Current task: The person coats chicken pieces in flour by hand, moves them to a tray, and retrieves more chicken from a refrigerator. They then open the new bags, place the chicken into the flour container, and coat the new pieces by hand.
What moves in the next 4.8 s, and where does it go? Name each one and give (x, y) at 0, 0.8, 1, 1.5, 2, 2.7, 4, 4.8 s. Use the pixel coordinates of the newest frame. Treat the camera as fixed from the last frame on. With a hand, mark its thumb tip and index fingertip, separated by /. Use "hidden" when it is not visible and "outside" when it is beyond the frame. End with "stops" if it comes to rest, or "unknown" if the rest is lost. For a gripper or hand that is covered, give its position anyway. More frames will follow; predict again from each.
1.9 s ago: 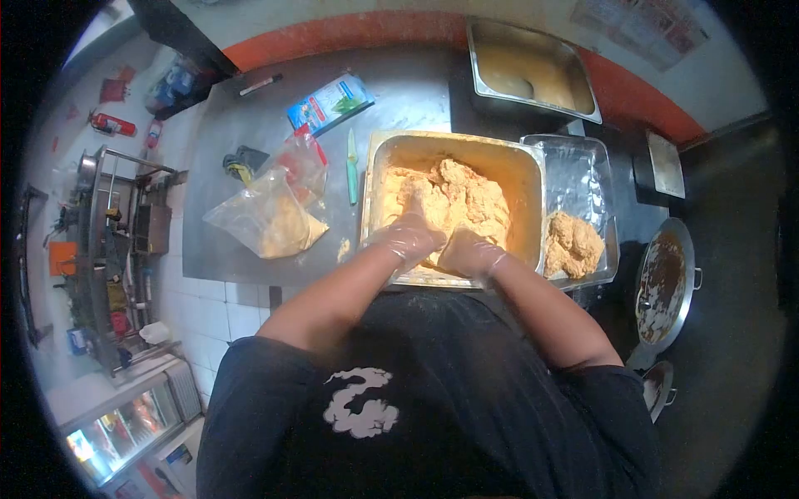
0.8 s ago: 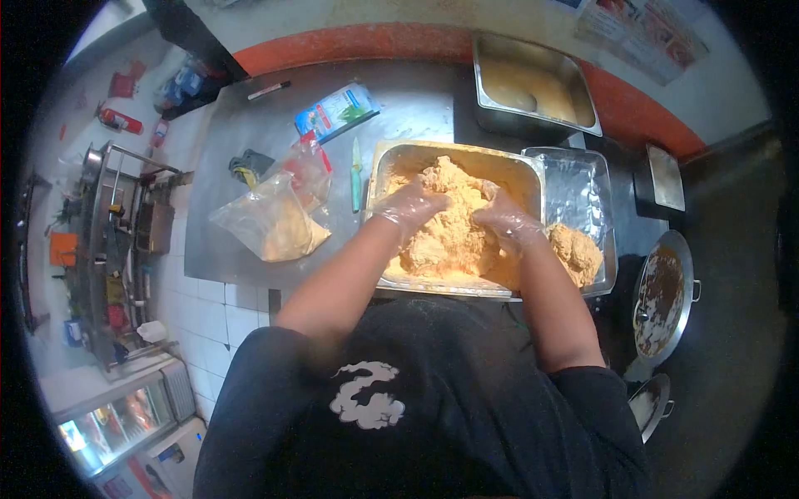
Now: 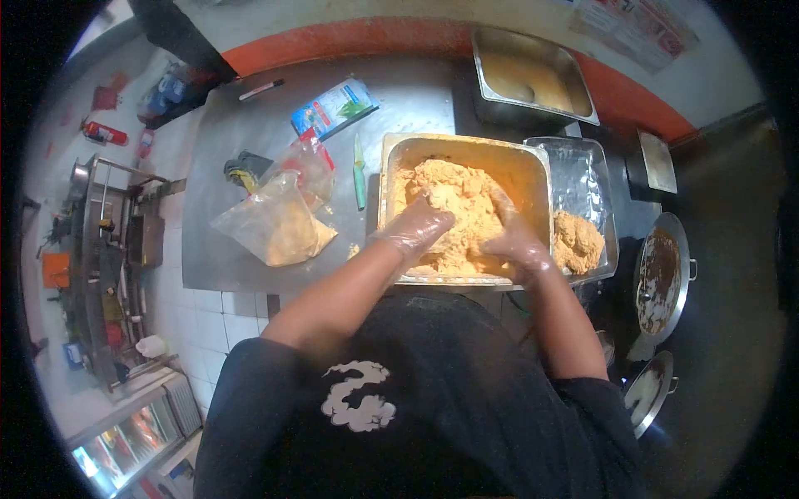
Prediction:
left hand: (460, 217)/(427, 189) (457, 168)/(438, 186) (465, 229)/(417, 178) (463, 242)/(432, 197) (457, 217)/(420, 169) (464, 264)/(424, 209) (462, 252)/(420, 201) (446, 263)/(420, 198)
right hand: (479, 247)/(497, 202) (474, 176)/(469, 186) (483, 245)/(499, 216) (460, 246)/(453, 205) (470, 211)/(487, 180) (473, 263)/(493, 259) (480, 267)/(488, 243) (480, 274)/(486, 268)

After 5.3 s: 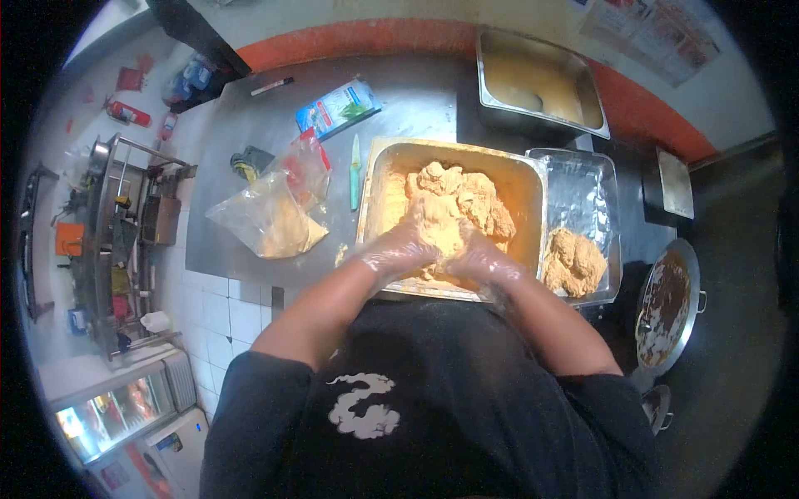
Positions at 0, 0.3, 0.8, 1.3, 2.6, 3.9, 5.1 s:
left hand: (458, 252)/(427, 193) (436, 223)/(392, 170) (440, 200)/(414, 195) (454, 216)/(429, 183) (445, 253)/(405, 193) (442, 199)/(428, 187) (441, 238)/(404, 178)
right hand: (438, 263)/(447, 221) (484, 233)/(496, 184) (464, 201)/(487, 183) (434, 256)/(433, 223) (430, 269)/(454, 219) (453, 212)/(479, 185) (464, 229)/(515, 193)

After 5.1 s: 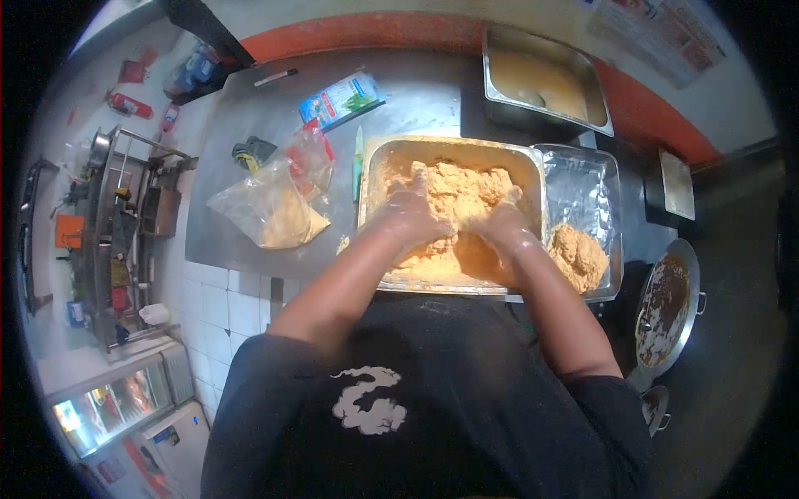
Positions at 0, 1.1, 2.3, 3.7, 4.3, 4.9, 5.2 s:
left hand: (443, 231)/(408, 170) (442, 243)/(416, 182) (450, 242)/(405, 194) (444, 271)/(409, 203) (440, 235)/(410, 188) (437, 184)/(429, 185) (445, 242)/(417, 235)
right hand: (467, 222)/(518, 188) (449, 262)/(458, 216) (445, 276)/(456, 240) (461, 281)/(480, 259) (471, 234)/(485, 186) (453, 210)/(463, 189) (459, 274)/(477, 260)

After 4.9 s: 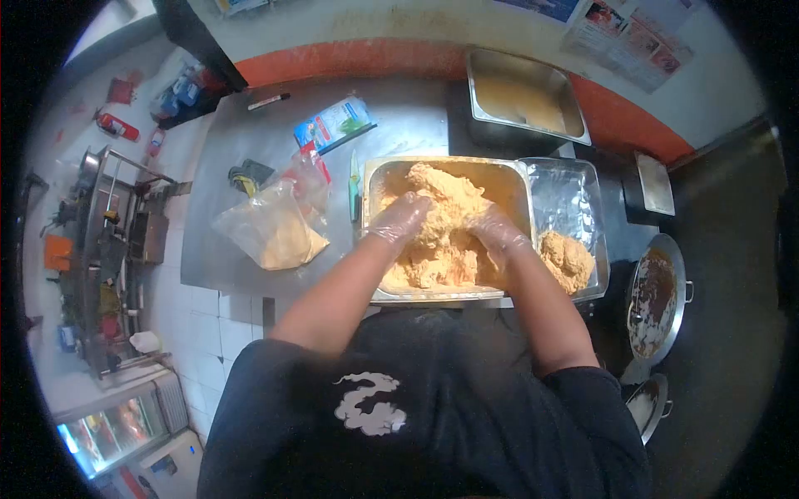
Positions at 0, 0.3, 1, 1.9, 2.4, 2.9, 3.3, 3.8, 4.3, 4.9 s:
left hand: (433, 200)/(424, 202) (444, 253)/(415, 250) (440, 238)/(395, 189) (442, 251)/(392, 210) (419, 216)/(394, 216) (418, 183)/(411, 211) (457, 249)/(400, 225) (427, 239)/(390, 200) (437, 201)/(429, 192) (463, 279)/(465, 244)
right hand: (449, 223)/(456, 204) (457, 283)/(472, 270) (463, 238)/(484, 191) (446, 280)/(462, 253) (464, 227)/(489, 195) (447, 191)/(447, 205) (439, 269)/(451, 241) (461, 234)/(486, 201) (448, 221)/(450, 194) (487, 249)/(469, 225)

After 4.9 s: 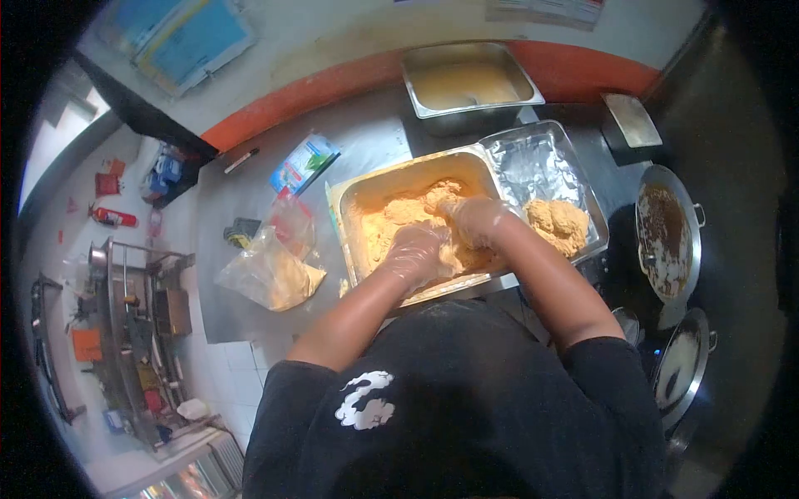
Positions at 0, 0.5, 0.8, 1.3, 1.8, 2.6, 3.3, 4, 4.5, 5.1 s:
floured chicken piece: (452, 212) (460, 229) (467, 238) (456, 245) (549, 193) (544, 200) (544, 200) hidden hidden hidden
floured chicken piece: (436, 236) (407, 248) (391, 242) (382, 243) (510, 180) (527, 190) (527, 190) hidden hidden hidden
floured chicken piece: hidden hidden hidden hidden hidden hidden (451, 214) (555, 163) (558, 186) (558, 186)
floured chicken piece: hidden hidden hidden hidden hidden hidden (397, 220) (468, 170) (527, 179) (527, 179)
left hand: (450, 271)/(444, 239) (413, 264)/(407, 240) (407, 258)/(399, 236) (408, 239)/(395, 224) (544, 182)/(523, 170) (412, 209)/(392, 200) (401, 229)/(394, 218) (507, 175)/(500, 163) (463, 215)/(434, 190) (397, 273)/(393, 234)
right hand: (466, 236)/(444, 219) (470, 241)/(461, 230) (479, 246)/(474, 236) (459, 250)/(458, 241) (549, 192)/(545, 185) (443, 199)/(444, 198) (452, 216)/(454, 215) (564, 163)/(566, 157) (568, 202)/(567, 182) (466, 241)/(463, 234)

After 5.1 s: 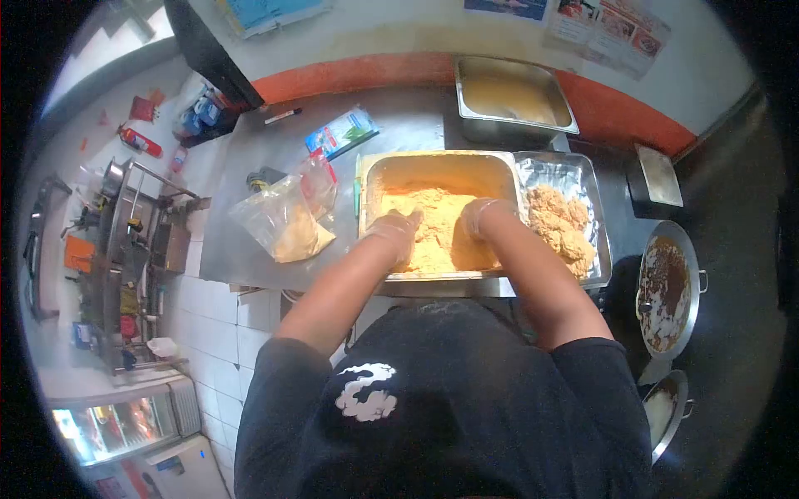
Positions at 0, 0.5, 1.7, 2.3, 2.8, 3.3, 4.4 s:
floured chicken piece: hidden (483, 214) (568, 192) stops
floured chicken piece: hidden (429, 216) (539, 174) stops
floured chicken piece: hidden hidden hidden hidden (455, 213) (489, 210) (580, 223)
floured chicken piece: hidden hidden hidden hidden (424, 220) (425, 217) (554, 219)
left hand: (404, 252)/(410, 215) (420, 228)/(421, 210) (565, 190)/(565, 160) (428, 236)/(421, 204) (416, 236)/(428, 208) (426, 228)/(438, 209) (424, 267)/(413, 244)
right hand: (477, 236)/(475, 230) (486, 221)/(487, 218) (579, 195)/(577, 193) (456, 224)/(455, 213) (455, 214)/(461, 217) (491, 218)/(492, 207) (483, 243)/(482, 236)

